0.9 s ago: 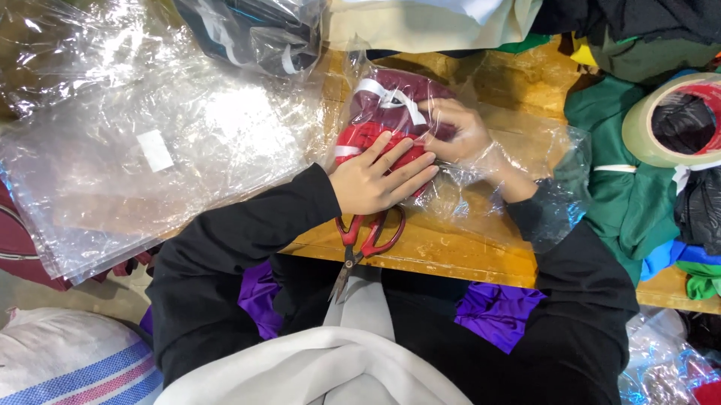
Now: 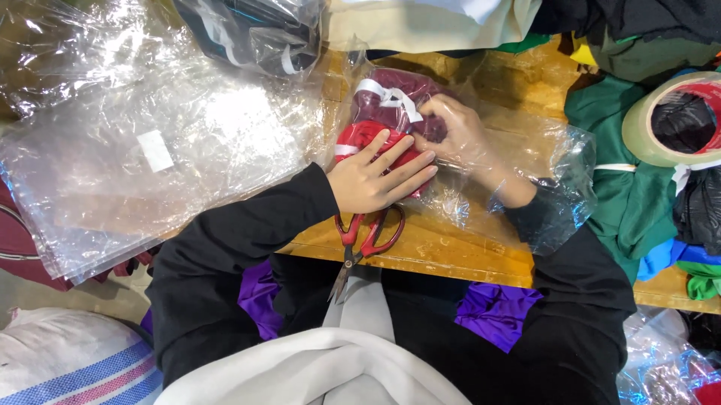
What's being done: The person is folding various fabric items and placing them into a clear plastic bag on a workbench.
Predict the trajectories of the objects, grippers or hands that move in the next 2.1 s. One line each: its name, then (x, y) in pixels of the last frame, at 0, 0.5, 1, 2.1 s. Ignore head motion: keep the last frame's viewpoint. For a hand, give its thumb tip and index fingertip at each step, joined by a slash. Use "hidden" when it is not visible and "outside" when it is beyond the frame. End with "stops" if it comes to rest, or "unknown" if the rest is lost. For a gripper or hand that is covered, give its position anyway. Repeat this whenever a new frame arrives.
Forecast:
right hand: (410, 137)/(421, 117) (412, 153)/(418, 125) (421, 152)/(421, 109) (434, 123)/(428, 88)

